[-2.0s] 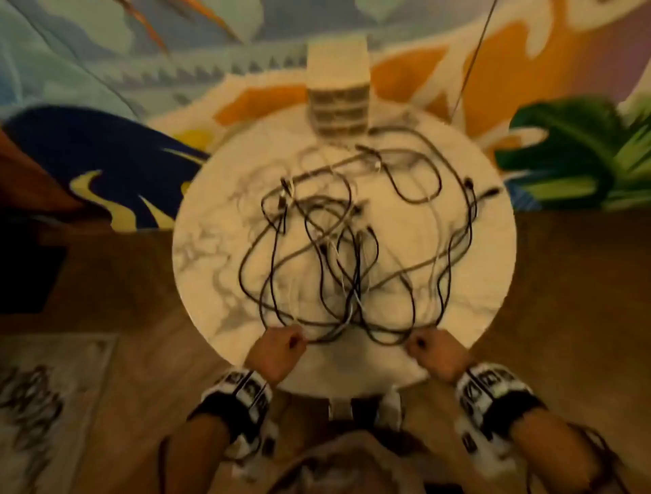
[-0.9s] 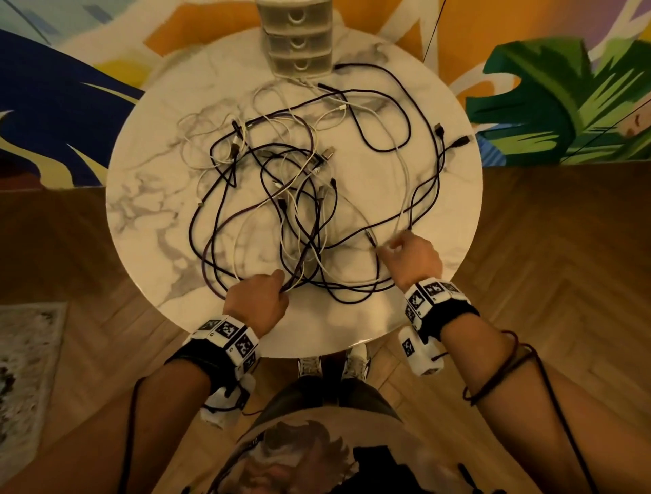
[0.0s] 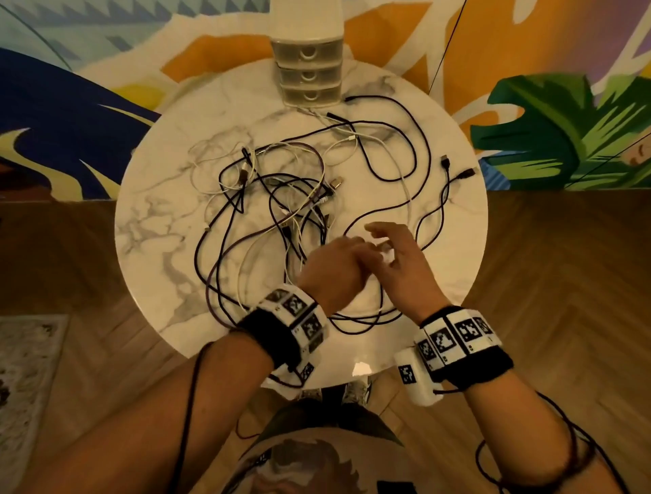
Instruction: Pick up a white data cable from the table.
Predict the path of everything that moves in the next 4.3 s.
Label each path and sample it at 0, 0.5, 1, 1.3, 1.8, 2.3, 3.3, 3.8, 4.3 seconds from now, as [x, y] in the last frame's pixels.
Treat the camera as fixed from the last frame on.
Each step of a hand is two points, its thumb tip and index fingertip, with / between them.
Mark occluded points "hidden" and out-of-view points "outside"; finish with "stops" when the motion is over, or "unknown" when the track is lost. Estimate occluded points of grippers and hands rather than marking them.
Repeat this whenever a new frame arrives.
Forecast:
white data cable: [382, 247] [401, 209] [378, 214] [365, 217] [347, 226] [350, 252] [389, 213] [457, 287] [521, 291]
left hand: [370, 254]/[371, 253] [333, 208]/[329, 217] [360, 246]/[351, 253] [320, 241]/[316, 254] [325, 247]/[317, 255] [352, 253]/[341, 264] [333, 225]/[342, 232] [500, 244]/[490, 247] [569, 249]/[561, 252]
right hand: [359, 244]/[362, 236] [536, 212]/[478, 217] [355, 225]/[370, 250] [418, 169]/[429, 196] [371, 188]/[395, 222] [348, 233]/[375, 261] [445, 189]/[457, 223] [462, 297]/[469, 319] [513, 311]/[523, 334]

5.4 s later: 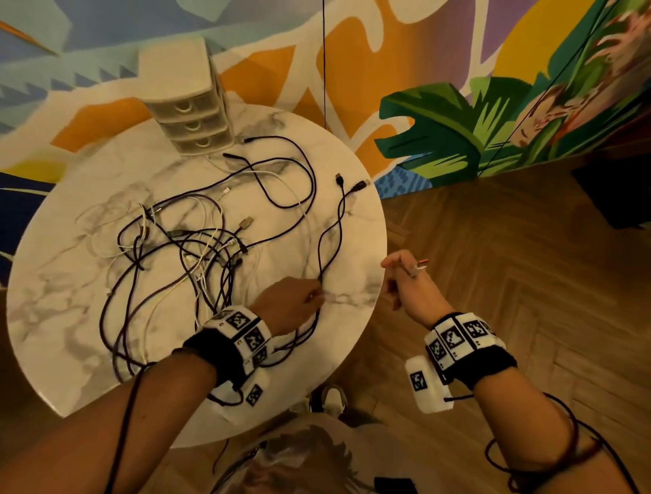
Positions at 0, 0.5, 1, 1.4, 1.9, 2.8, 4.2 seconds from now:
white data cable: [407, 273] [400, 262] [389, 253] [374, 199] [367, 204] [376, 212] [430, 197]
black data cable: [319, 255] [319, 255] [325, 242] [341, 253] [347, 269] [354, 276] [343, 266]
left hand: [325, 294]/[317, 303] [349, 250]/[333, 249] [351, 244]/[338, 243] [373, 251]/[366, 251] [322, 201]/[324, 210] [364, 209]/[374, 199] [293, 288]/[285, 298]
right hand: [397, 265]/[383, 268] [390, 252]/[377, 253] [372, 231]/[359, 245] [354, 201]/[350, 217] [344, 199]/[348, 221] [347, 223]/[354, 237] [408, 170]/[399, 208]

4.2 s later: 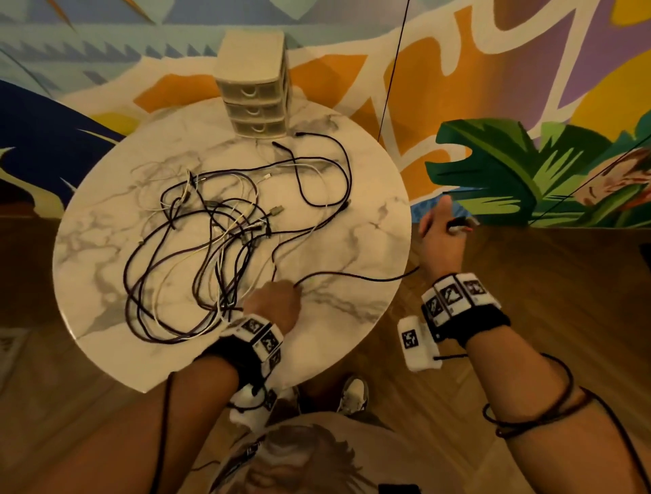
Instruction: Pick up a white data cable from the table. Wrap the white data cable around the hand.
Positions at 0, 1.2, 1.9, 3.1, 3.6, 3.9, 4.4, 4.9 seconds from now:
white data cable: [458, 228] [348, 315] [329, 324] [381, 288] [508, 267] [430, 354] [454, 329] [553, 238]
black data cable: [356, 275] [294, 289] [300, 265] [337, 284] [422, 246] [443, 295] [441, 269] [480, 260]
left hand: [301, 281]/[291, 289] [272, 294]/[271, 296] [299, 311]/[290, 321] [323, 377]/[323, 377] [361, 259]/[373, 265] [380, 332]/[366, 331] [404, 338]/[391, 336] [443, 269]/[426, 275]
right hand: [442, 196]/[423, 231] [327, 238]/[310, 275] [313, 260]/[286, 283] [395, 208]/[382, 233] [496, 248]/[478, 269] [528, 240]/[508, 259] [503, 221]/[490, 246] [531, 219]/[514, 242]

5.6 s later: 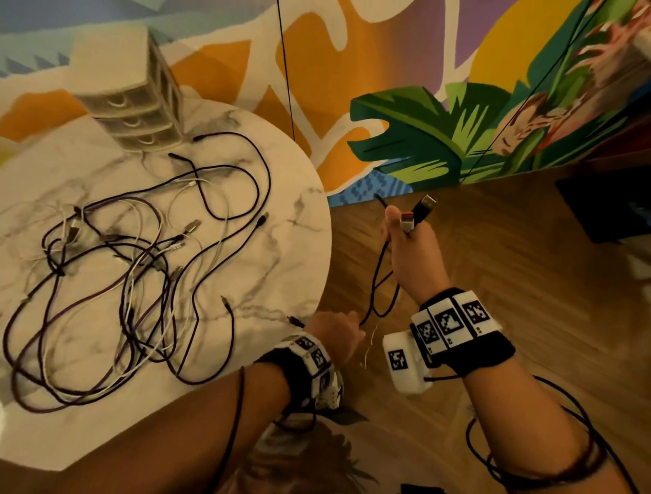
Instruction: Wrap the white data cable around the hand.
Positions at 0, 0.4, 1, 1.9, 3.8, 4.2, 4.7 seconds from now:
white data cable: [372, 338] [377, 316] [378, 281] [398, 261] [345, 302] [336, 262] [302, 261]
black data cable: [376, 280] [403, 254] [398, 267] [395, 268] [363, 265] [312, 315] [311, 336]
black data cable: [206, 275] [206, 275] [206, 275] [206, 275] [206, 275] [220, 275] [269, 279]
left hand: [366, 326]/[352, 323] [378, 291]/[370, 306] [427, 195]/[440, 207] [447, 185]/[429, 210] [357, 248]/[350, 243] [225, 294]/[207, 290] [245, 294]/[236, 297]
right hand: [391, 206]/[389, 240] [440, 193]/[414, 205] [420, 175]/[393, 184] [387, 300]/[388, 307] [339, 260]/[329, 271] [311, 263]/[298, 294] [278, 265]/[267, 293]

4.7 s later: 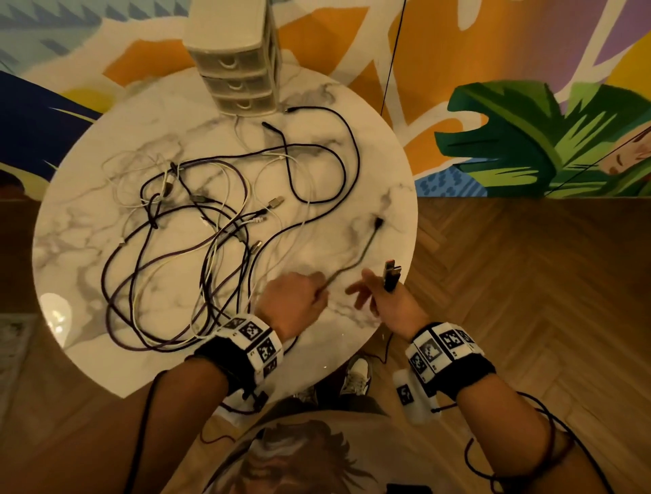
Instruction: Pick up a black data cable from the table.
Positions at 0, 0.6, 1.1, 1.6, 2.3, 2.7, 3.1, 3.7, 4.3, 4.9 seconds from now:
white data cable: [391, 267] [409, 222] [400, 243] [407, 241] [460, 213] [437, 219] [414, 225] [381, 234] [419, 249] [554, 295]
black data cable: [388, 346] [407, 237] [400, 256] [403, 254] [393, 297] [404, 230] [392, 298] [365, 318] [388, 338] [484, 372]
black data cable: [341, 271] [359, 314] [362, 323] [372, 325] [373, 318] [343, 234] [333, 265] [309, 271] [352, 286] [461, 353]
left hand: [328, 289]/[316, 288] [351, 285]/[341, 292] [382, 241]/[391, 232] [385, 248]/[401, 239] [348, 354]/[346, 362] [302, 234]/[295, 250] [303, 291]/[301, 304] [279, 282]/[276, 283] [359, 298]/[355, 287] [423, 374]/[417, 353]
right hand: [365, 265]/[347, 290] [374, 221]/[362, 250] [363, 247]/[351, 273] [361, 265]/[364, 277] [423, 204]/[413, 230] [368, 212]/[358, 255] [378, 220]/[346, 227] [348, 229]/[319, 252] [390, 241]/[358, 273] [516, 277]/[459, 293]

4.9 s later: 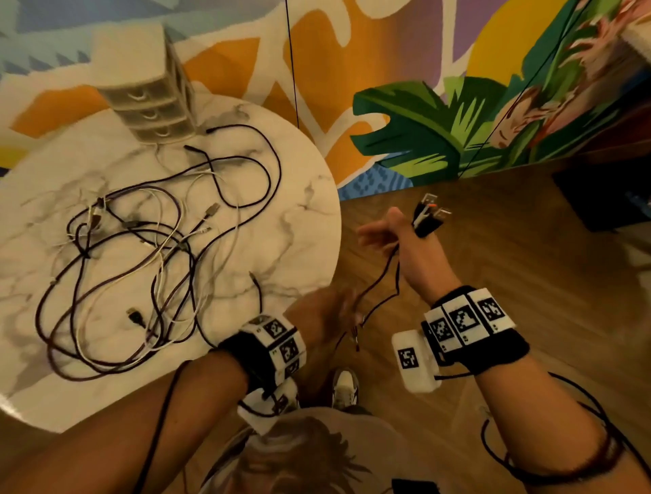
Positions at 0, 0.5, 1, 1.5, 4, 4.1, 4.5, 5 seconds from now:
white data cable: [425, 213] [431, 175] [425, 251] [428, 255] hidden hidden [343, 315] [321, 269]
black data cable: [395, 290] [390, 260] [419, 254] [396, 281] hidden hidden [342, 325] [331, 327]
black data cable: [376, 282] [395, 264] [423, 258] [404, 255] hidden hidden [345, 327] [334, 329]
left hand: [358, 316]/[353, 304] [432, 189]/[415, 212] [464, 157]/[432, 177] [445, 153]/[418, 176] [355, 242]/[355, 237] [354, 238]/[349, 227] [265, 322]/[252, 315] [270, 300]/[263, 285]
right hand: [396, 207]/[362, 233] [365, 274]/[391, 287] [421, 284]/[424, 297] [436, 305]/[442, 314] unknown

